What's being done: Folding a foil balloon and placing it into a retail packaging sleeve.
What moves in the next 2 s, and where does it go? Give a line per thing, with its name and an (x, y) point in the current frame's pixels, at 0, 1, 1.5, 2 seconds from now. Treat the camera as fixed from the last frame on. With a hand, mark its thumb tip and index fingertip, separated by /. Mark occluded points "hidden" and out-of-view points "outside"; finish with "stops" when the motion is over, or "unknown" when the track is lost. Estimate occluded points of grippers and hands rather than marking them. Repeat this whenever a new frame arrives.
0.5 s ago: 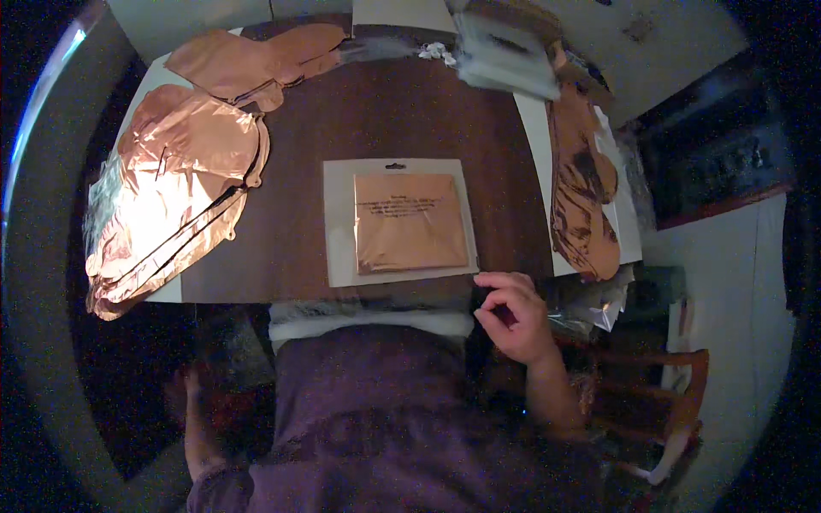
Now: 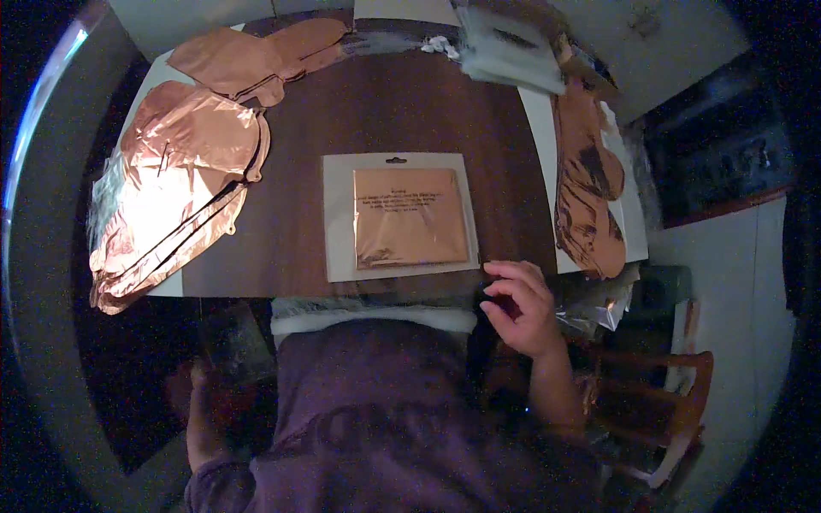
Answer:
clear packaging sleeve with folded rose-gold foil balloon: (400, 217) (400, 217) (399, 228) (402, 252)
left hand: (240, 333)/(239, 329) (343, 296)/(354, 276) (332, 285)/(330, 269) (362, 317)/(388, 282)
right hand: (486, 304)/(493, 291) (469, 289)/(473, 267) (463, 264)/(485, 251) (475, 305)/(491, 293)

